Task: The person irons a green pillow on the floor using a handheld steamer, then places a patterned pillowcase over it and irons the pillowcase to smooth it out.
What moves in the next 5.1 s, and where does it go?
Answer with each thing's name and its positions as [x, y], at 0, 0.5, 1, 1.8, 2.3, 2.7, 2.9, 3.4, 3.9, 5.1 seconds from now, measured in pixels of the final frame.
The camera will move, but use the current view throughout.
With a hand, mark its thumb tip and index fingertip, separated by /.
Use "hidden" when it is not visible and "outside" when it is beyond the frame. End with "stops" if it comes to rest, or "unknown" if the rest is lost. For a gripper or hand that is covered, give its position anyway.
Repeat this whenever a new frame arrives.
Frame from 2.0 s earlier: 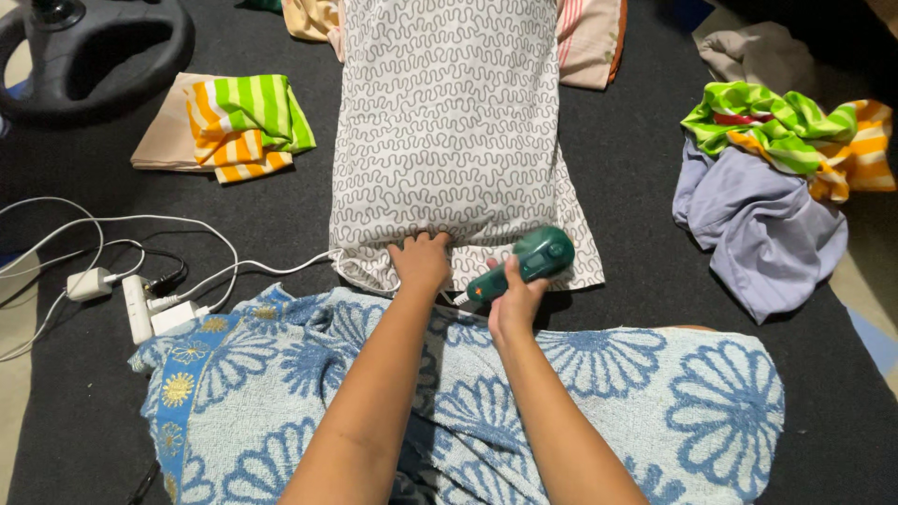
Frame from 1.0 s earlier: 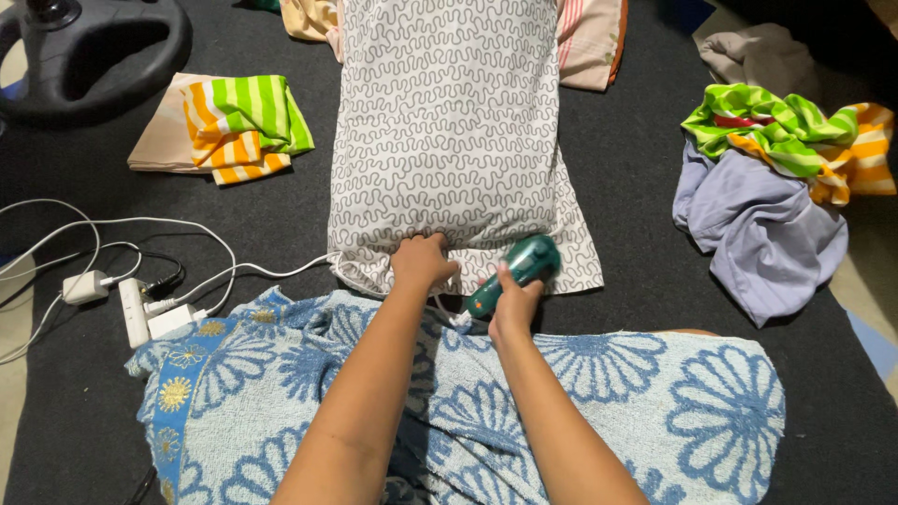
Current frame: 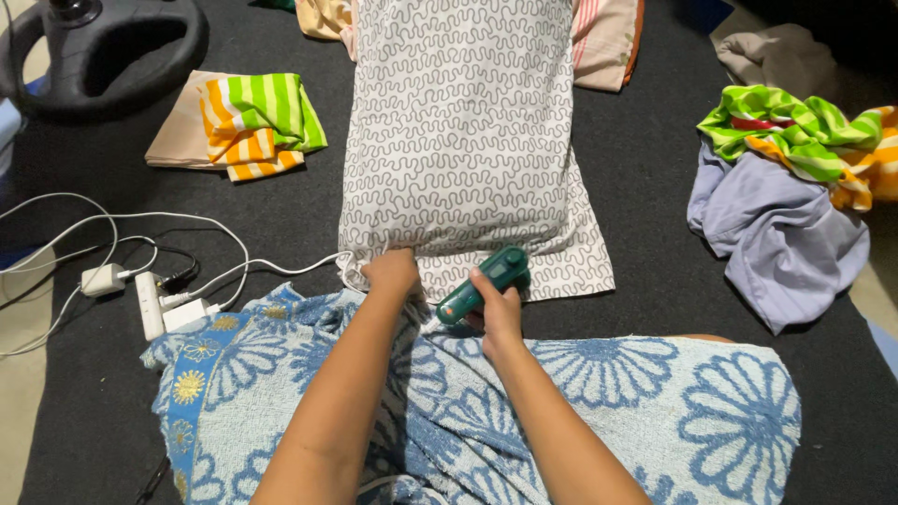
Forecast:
green handheld steam iron: [487, 281] [468, 282] [467, 279] [497, 273] [477, 274] [482, 272] [524, 261] [519, 267] [530, 271] [535, 191]
left hand: [413, 280]/[409, 260] [407, 252]/[388, 260] [392, 236]/[377, 258] [372, 261]/[364, 266] [366, 244]/[362, 262] [366, 239]/[361, 269] [368, 240]/[359, 269] [368, 243]/[360, 275] [368, 242]/[358, 273] [416, 303]/[430, 276]
right hand: [479, 272]/[485, 276] [458, 274]/[460, 277] [458, 269]/[461, 274] [482, 258]/[487, 268] [464, 259]/[469, 270] [471, 260]/[473, 266] [511, 247]/[514, 256] [509, 254]/[509, 260] [521, 257]/[518, 263] [538, 242]/[547, 199]

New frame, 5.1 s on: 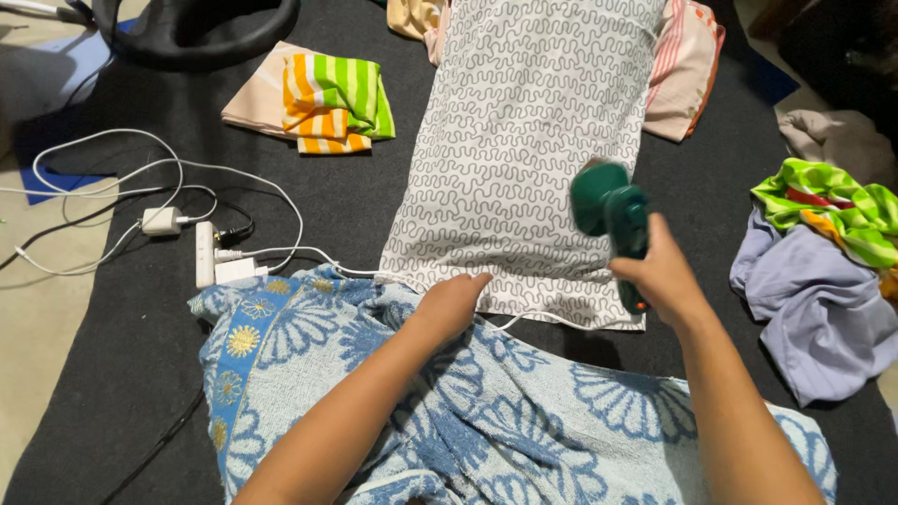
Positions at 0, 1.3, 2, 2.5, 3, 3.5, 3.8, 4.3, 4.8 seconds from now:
green handheld steam iron: [616, 216] [505, 281] [488, 283] [454, 283] [432, 268] [410, 234] [404, 221] [409, 212] [459, 195]
white squiggle-patterned pillowcase: [530, 151] [527, 153] [529, 154] [533, 146] [536, 134] stops
left hand: [470, 301]/[486, 278] [415, 282]/[432, 256] [419, 276]/[413, 260] [382, 259]/[370, 261] [367, 266]/[368, 259] [371, 267]/[365, 262] stops
right hand: [611, 264]/[626, 226] [520, 306]/[522, 268] [503, 306]/[508, 276] [474, 304]/[481, 274] [451, 289]/[458, 256] [431, 258]/[434, 227] [422, 242]/[428, 213] [424, 236]/[430, 209] [467, 222]/[483, 199]

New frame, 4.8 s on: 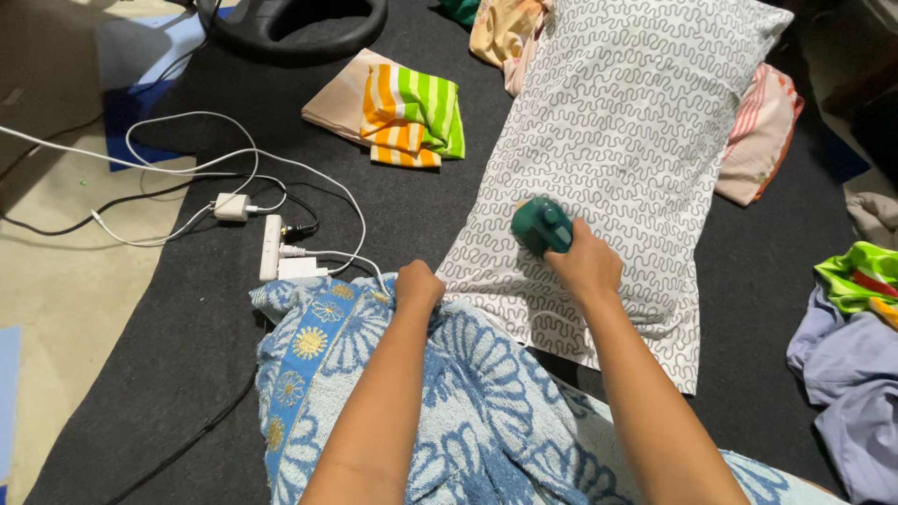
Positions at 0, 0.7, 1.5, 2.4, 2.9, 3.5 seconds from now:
green handheld steam iron: [543, 227] [612, 239] [643, 270] [636, 262] [668, 273] [646, 280]
left hand: [435, 285]/[427, 279] [485, 244]/[484, 212] [535, 248]/[534, 213] stops
right hand: [547, 255]/[567, 235] [592, 257]/[620, 257] [625, 281]/[645, 292] [621, 271]/[639, 285] [654, 282]/[669, 295] [635, 296]/[658, 298]

